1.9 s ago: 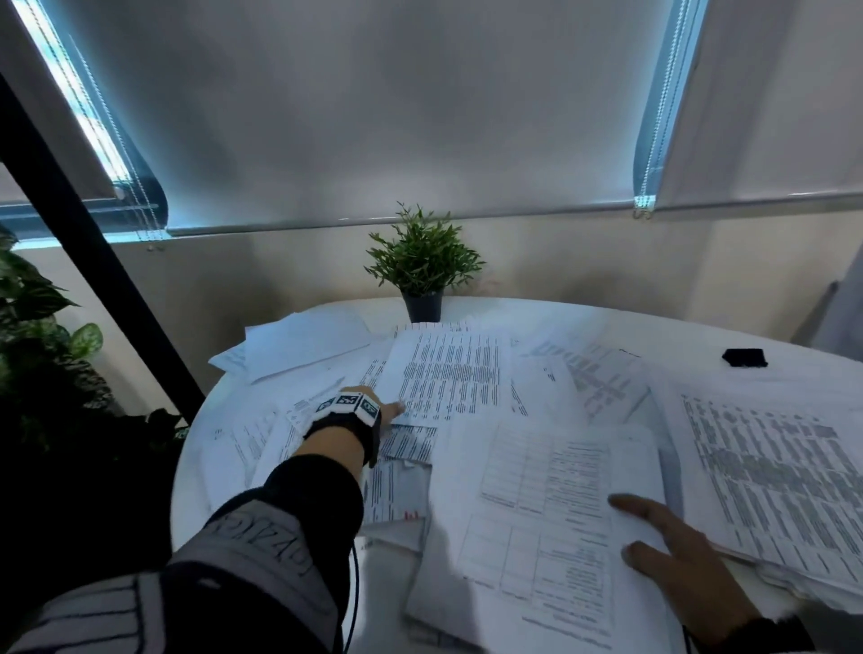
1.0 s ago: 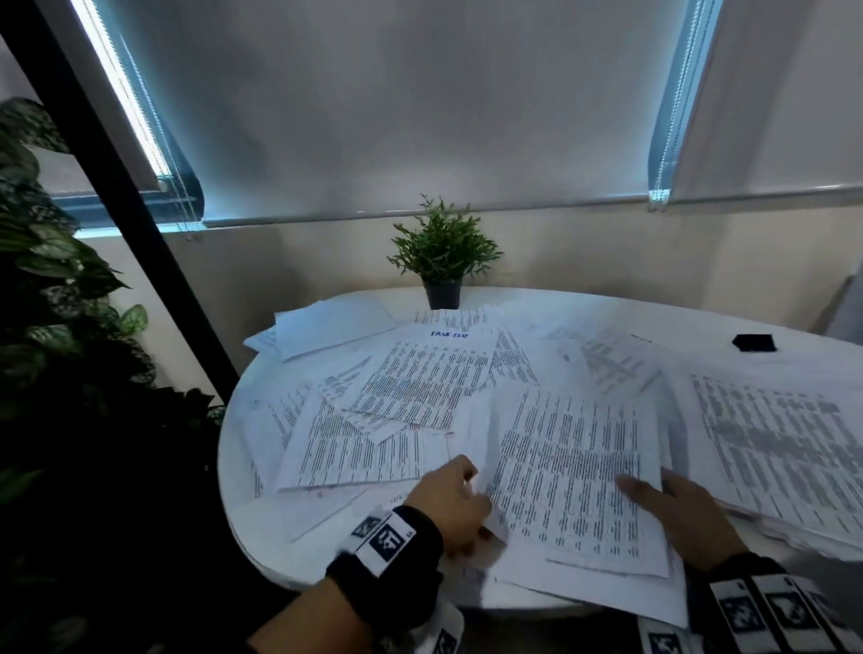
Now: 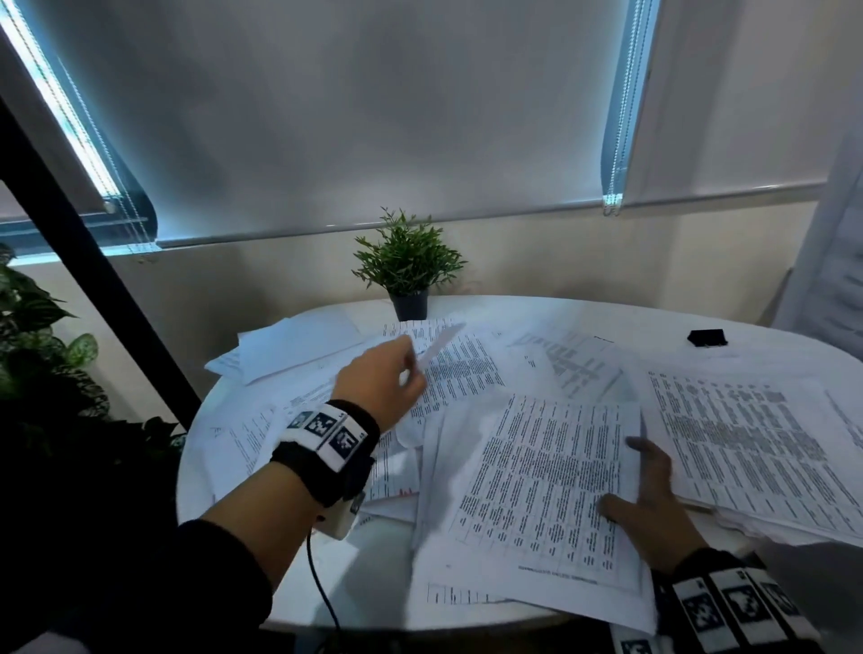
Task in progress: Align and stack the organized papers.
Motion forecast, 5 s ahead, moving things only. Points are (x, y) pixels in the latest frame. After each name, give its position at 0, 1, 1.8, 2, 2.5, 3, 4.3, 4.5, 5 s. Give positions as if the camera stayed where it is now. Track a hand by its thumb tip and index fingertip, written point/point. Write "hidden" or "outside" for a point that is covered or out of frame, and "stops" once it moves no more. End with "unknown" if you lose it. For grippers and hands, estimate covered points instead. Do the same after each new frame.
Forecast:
stack of printed papers with Task List heading: (539, 502) (519, 464) (470, 403) (480, 397) (756, 395) (751, 429) (767, 439) stops
left hand: (422, 369)/(415, 368) (472, 423)/(457, 405) (434, 406)/(415, 380) (449, 383)/(432, 355) (473, 439)/(462, 435) (456, 430)/(453, 407) (477, 495)/(477, 448) (469, 483)/(469, 477) (517, 581)/(527, 577)
right hand: (599, 503)/(613, 443) (583, 491)/(573, 434) (556, 446)/(571, 393) (573, 437)/(563, 409) (844, 436)/(843, 420) (842, 477)/outside (587, 519)/(576, 485) (588, 509)/(582, 480) (664, 459)/(645, 464)

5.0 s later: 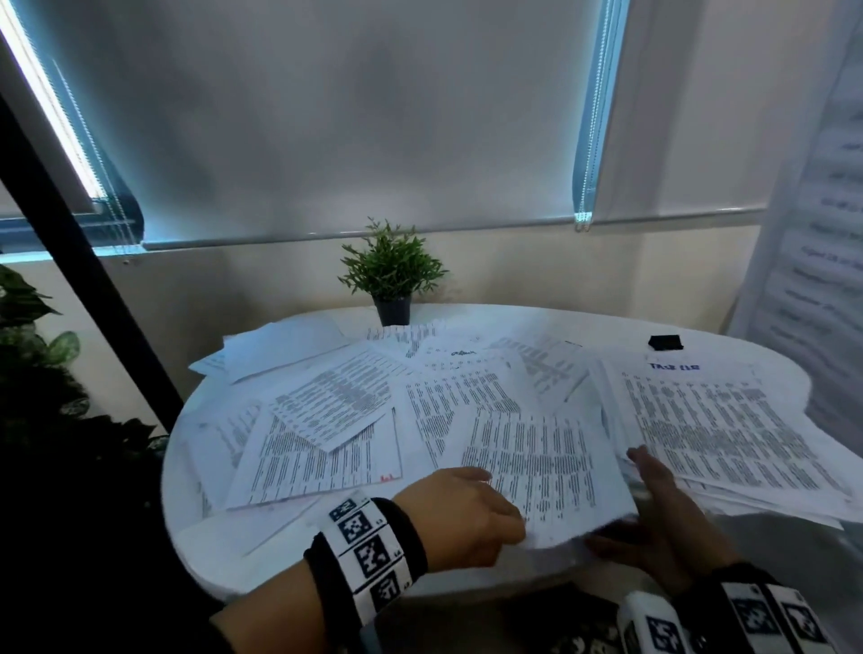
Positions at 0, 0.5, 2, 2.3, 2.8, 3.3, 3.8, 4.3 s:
stack of printed papers: (539, 472) (525, 489) (520, 499) (521, 505) (534, 506) (519, 501) (555, 515) (535, 504)
printed sheet: (340, 396) (340, 396) (360, 382) (390, 386) (532, 492) hidden hidden hidden
printed sheet with red mark: (313, 461) (313, 461) (313, 461) (313, 461) (313, 461) (315, 430) (478, 440) (461, 484)
left hand: (489, 550)/(498, 548) (435, 428)/(396, 443) (366, 433)/(348, 422) (411, 412)/(402, 414) (518, 444)/(497, 452) (395, 451)/(366, 435) (518, 483)/(518, 459) (423, 414)/(388, 415)
right hand: (620, 440)/(606, 449) (572, 517)/(567, 473) (557, 527)/(611, 460) (567, 508)/(559, 489) (561, 512)/(563, 475) (560, 502)/(564, 471) (581, 439)/(596, 435) (575, 496)/(609, 455)

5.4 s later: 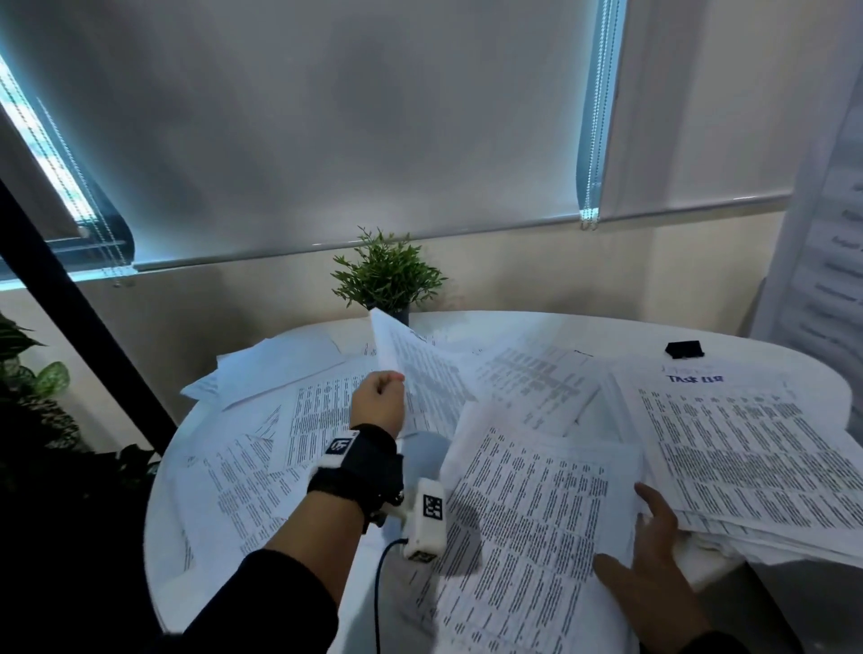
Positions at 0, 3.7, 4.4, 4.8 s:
stack of printed papers: (519, 533) hidden (500, 530) (486, 472)
sheet with blank back: (278, 364) hidden (500, 511) hidden

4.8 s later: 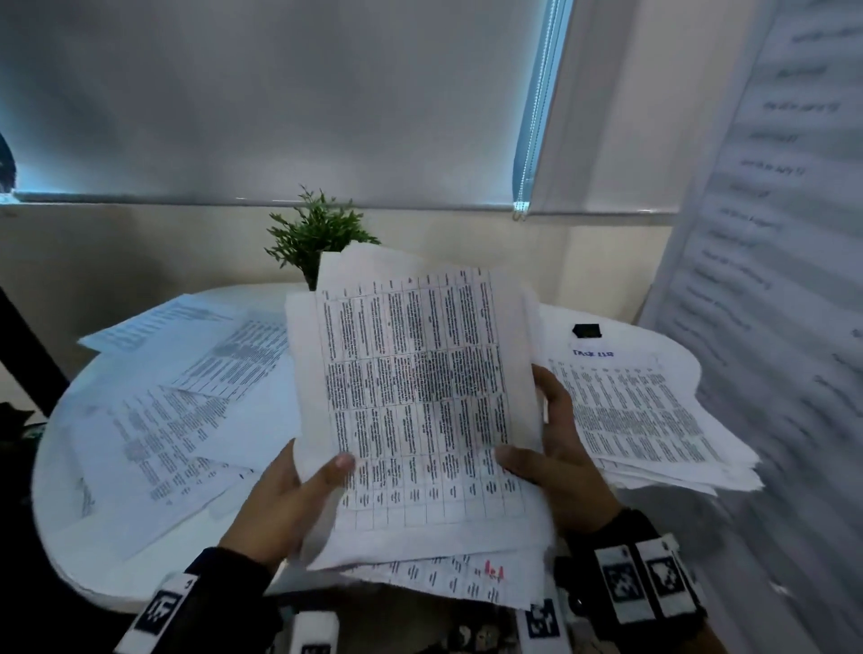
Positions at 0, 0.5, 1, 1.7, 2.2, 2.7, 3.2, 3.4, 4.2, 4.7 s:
stack of printed papers: (418, 405) (522, 355) (539, 368) (563, 386) stops
stack of printed papers: (259, 425) (259, 425) (259, 425) (251, 445) (30, 425) (179, 489) (194, 492) (197, 495) (192, 507) (176, 518)
printed sheet: (453, 352) (453, 352) (453, 352) (453, 352) (453, 352) (435, 343) (438, 346) (419, 332) (257, 487) hidden
printed sheet: hidden hidden hidden hidden hidden (375, 409) (375, 409) (375, 409) (374, 389) (384, 370)
left hand: (356, 444)/(347, 432) (332, 469)/(328, 450) (321, 512)/(322, 488) (271, 537)/(268, 497) (200, 456)/(212, 466) (203, 545)/(199, 509) (171, 541)/(182, 514) (180, 541)/(186, 511) (171, 544)/(188, 524) (177, 550)/(192, 530)
right hand: (500, 457)/(516, 373) (597, 393)/(593, 366) unknown

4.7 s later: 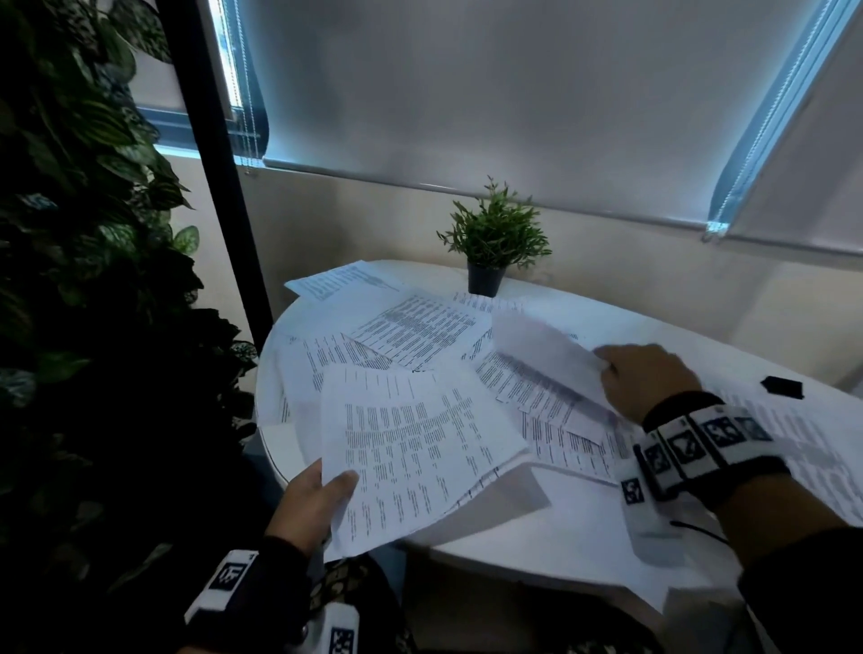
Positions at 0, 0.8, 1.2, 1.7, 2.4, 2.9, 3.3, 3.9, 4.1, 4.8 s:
stack of printed papers: (411, 452) (433, 465) (433, 465) (422, 463) (422, 464) (420, 468) (421, 467) (423, 466) (408, 472) (417, 465)
printed sheet: (546, 371) (436, 464) hidden hidden hidden hidden hidden hidden hidden hidden
printed sheet: hidden (533, 368) (535, 368) (550, 339) (421, 461) hidden hidden hidden hidden hidden
printed sheet: hidden (562, 422) (562, 422) (562, 422) (579, 398) (572, 402) (572, 407) (569, 387) (495, 397) (425, 458)
printed sheet with blank back: hidden hidden hidden hidden hidden hidden hidden (595, 519) (592, 512) (583, 487)
left hand: (354, 476)/(368, 464) (356, 472)/(340, 480) (370, 480)/(372, 471) (367, 485)/(350, 494) (362, 471)/(365, 480) (371, 470)/(368, 477) (361, 473)/(366, 473) (361, 468)/(365, 474) (357, 457)/(362, 466) (370, 475)/(359, 485)
right hand: (610, 372)/(590, 371) (561, 430)/(554, 386) (555, 430)/(544, 387) (584, 375)/(568, 372) (584, 484)/(546, 429) (577, 472)/(564, 456) (585, 477)/(576, 465) (578, 424)/(588, 421) (474, 481)/(481, 461) (583, 618)/(569, 494)

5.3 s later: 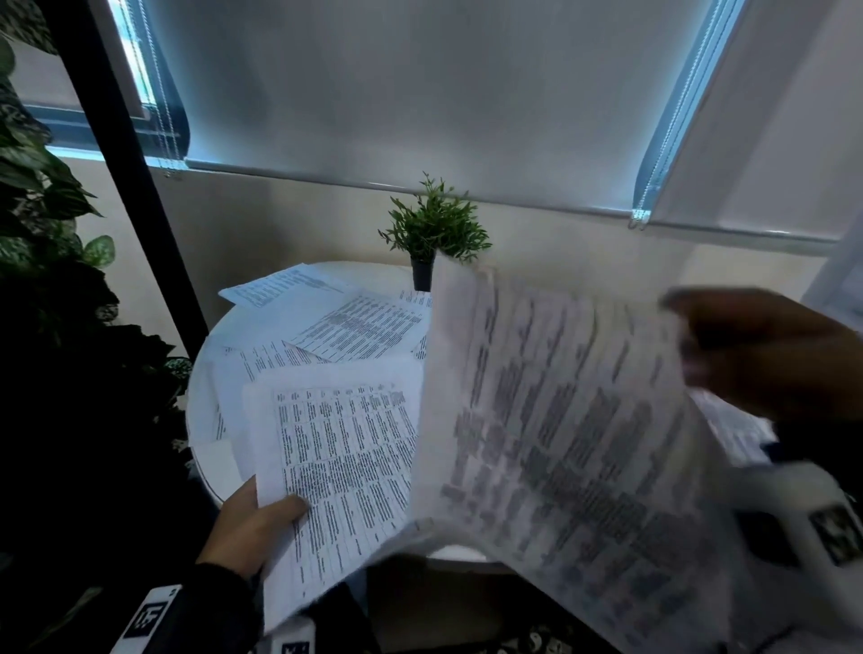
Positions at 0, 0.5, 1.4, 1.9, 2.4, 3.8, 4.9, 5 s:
stack of printed papers: (344, 479) (389, 486) (377, 483) (388, 481) (386, 476) (382, 487) (400, 437) (406, 429)
printed sheet with blank back: (566, 438) (394, 479) hidden hidden hidden hidden hidden hidden
printed sheet: (361, 328) (361, 328) (354, 342) (390, 456) hidden hidden hidden hidden
left hand: (316, 501)/(307, 490) (315, 447)/(320, 450) (316, 477)/(316, 467) (322, 483)/(322, 471) (327, 474)/(318, 468) (322, 470)/(316, 471) (357, 427)/(341, 411) (354, 425)/(343, 399)
right hand: (726, 380)/(677, 365) (413, 375)/(392, 373) (380, 330)/(347, 325) (407, 384)/(407, 378) (451, 380)/(455, 356) (522, 345)/(523, 327) (465, 421)/(469, 403) (481, 399)/(486, 382)

